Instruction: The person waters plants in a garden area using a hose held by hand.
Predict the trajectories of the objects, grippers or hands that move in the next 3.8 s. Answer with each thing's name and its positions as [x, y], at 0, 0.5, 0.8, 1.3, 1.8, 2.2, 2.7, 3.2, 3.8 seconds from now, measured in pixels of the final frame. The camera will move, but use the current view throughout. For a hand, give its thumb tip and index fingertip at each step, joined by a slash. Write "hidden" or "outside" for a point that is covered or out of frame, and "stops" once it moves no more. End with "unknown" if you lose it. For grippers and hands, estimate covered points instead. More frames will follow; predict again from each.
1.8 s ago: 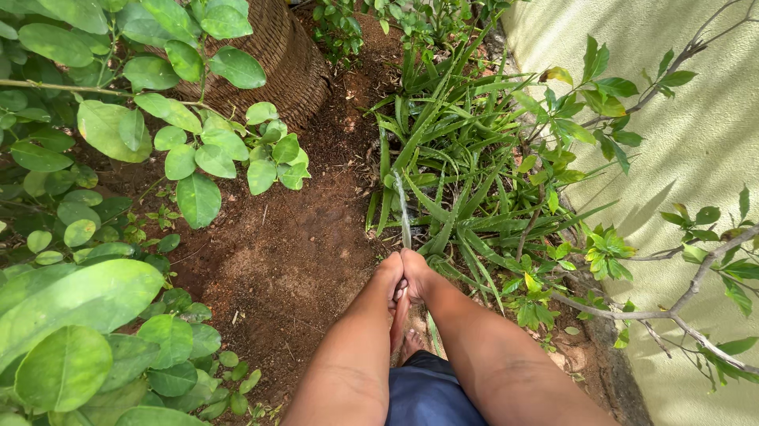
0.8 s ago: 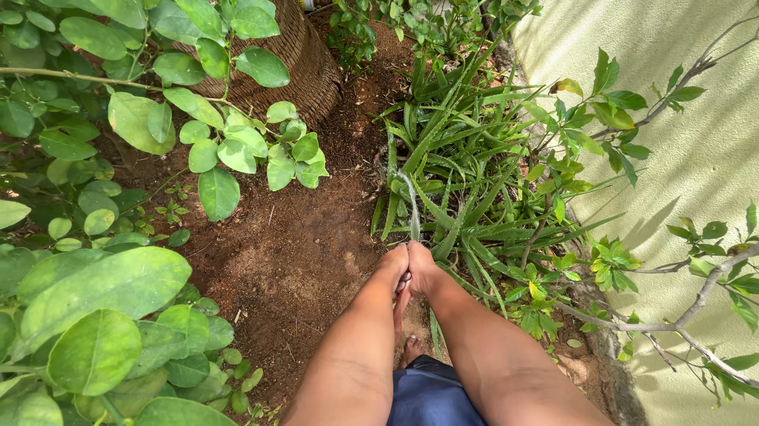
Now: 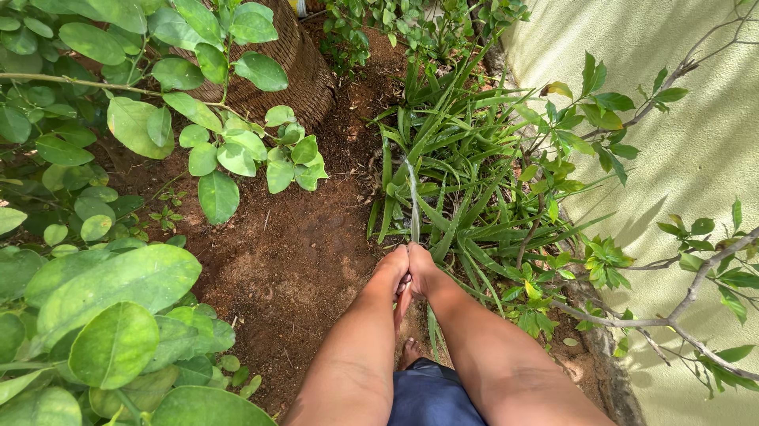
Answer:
reddish-brown garden hose: [402, 308] [403, 313] [416, 328] [424, 340] stops
left hand: [404, 246]/[408, 269] [412, 252]/[413, 273] [433, 275]/[432, 295] [446, 287]/[442, 306] [443, 287]/[441, 307] [447, 291]/[443, 311] [446, 290]/[443, 306] [450, 288]/[445, 309] [447, 284]/[443, 306]
right hand: [407, 246]/[404, 260] [416, 248]/[410, 266] [433, 274]/[432, 287] [444, 288]/[442, 299] [443, 288]/[440, 299] [453, 290]/[443, 301] [450, 289]/[442, 298] [453, 291]/[443, 301] [451, 283]/[442, 296]

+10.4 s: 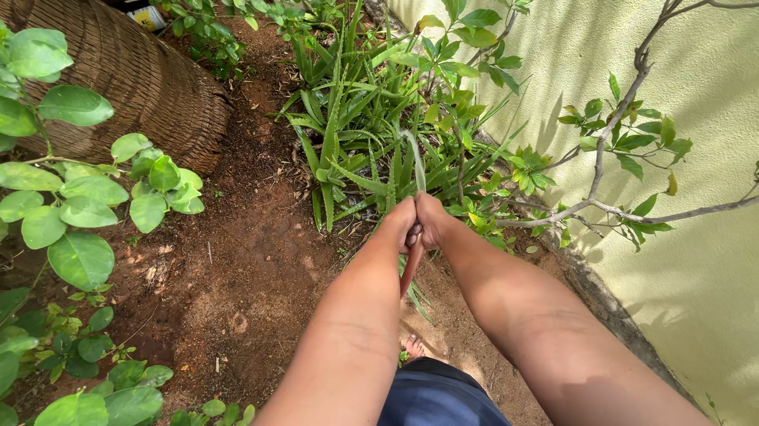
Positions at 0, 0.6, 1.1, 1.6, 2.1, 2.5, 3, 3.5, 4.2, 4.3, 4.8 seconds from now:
reddish-brown garden hose: [410, 267] [404, 240] [415, 260] [464, 287] [444, 313] [421, 313] [421, 307] [417, 308] [415, 316] [416, 315] [409, 323]
left hand: [411, 199]/[413, 219] [404, 168]/[407, 182] [420, 192]/[423, 213] [496, 225]/[492, 251] [471, 256]/[465, 281] [450, 256]/[443, 281] [454, 249]/[446, 274] [456, 250]/[446, 275] [457, 258]/[447, 283] [456, 259]/[445, 283] [445, 268]/[437, 290]
right hand: [414, 199]/[413, 214] [407, 166]/[413, 176] [424, 191]/[421, 204] [496, 235]/[482, 241] [469, 268]/[459, 276] [452, 270]/[440, 280] [455, 258]/[442, 266] [455, 257]/[441, 262] [456, 263]/[442, 272] [454, 262]/[441, 270] [445, 273]/[435, 280]

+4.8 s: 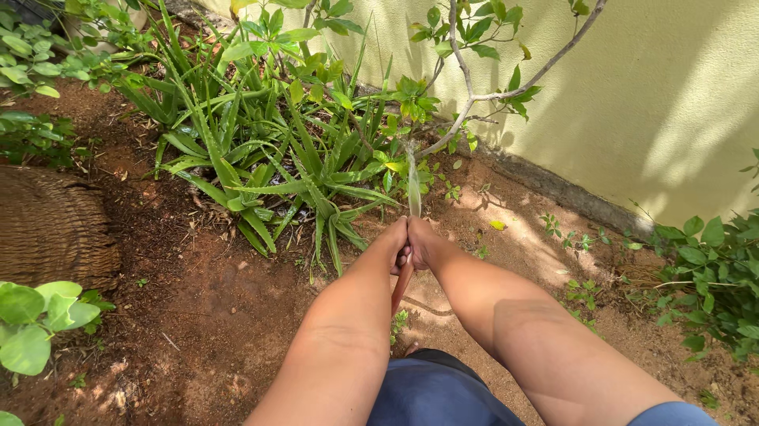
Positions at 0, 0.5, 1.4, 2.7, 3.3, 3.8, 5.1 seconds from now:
reddish-brown garden hose: [402, 284] [400, 287] [398, 283] [398, 271] [384, 297] [385, 310] [391, 315]
right hand: [406, 222]/[401, 234] [404, 226]/[400, 238] [401, 223]/[399, 237] [408, 216]/[400, 227] [388, 246]/[384, 257] [389, 259]/[386, 269] [393, 256]/[390, 271]

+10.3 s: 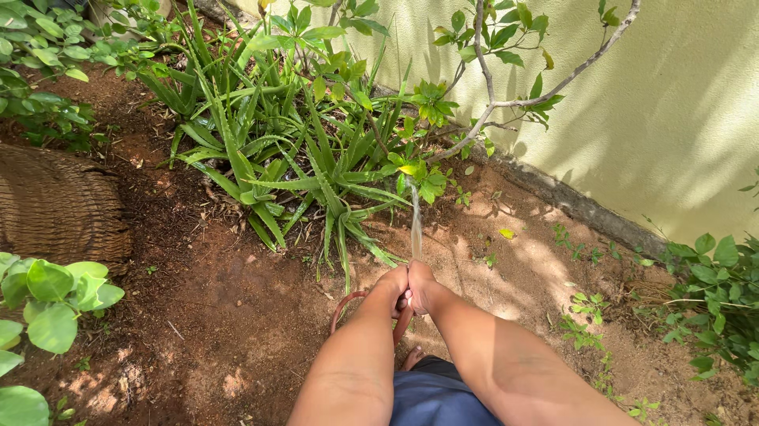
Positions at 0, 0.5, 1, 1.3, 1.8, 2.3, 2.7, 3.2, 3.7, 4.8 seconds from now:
reddish-brown garden hose: [403, 322] [405, 323] [412, 326] [424, 328] [443, 310] [446, 259] [445, 278] [445, 286] [435, 292] [431, 293]
left hand: [407, 271]/[408, 286] [408, 269]/[410, 286] [416, 262]/[418, 285] [420, 265]/[426, 289] [427, 238]/[436, 259] [428, 182]/[443, 202] [431, 201]/[442, 218] [429, 209]/[436, 228] [422, 226]/[428, 245] [422, 228]/[428, 247]
right hand: [408, 263]/[404, 276] [412, 263]/[407, 276] [418, 260]/[415, 273] [423, 264]/[420, 278] [431, 243]/[424, 251] [434, 182]/[429, 193] [435, 201]/[427, 208] [434, 211]/[427, 222] [426, 229]/[421, 240] [426, 227]/[420, 238]

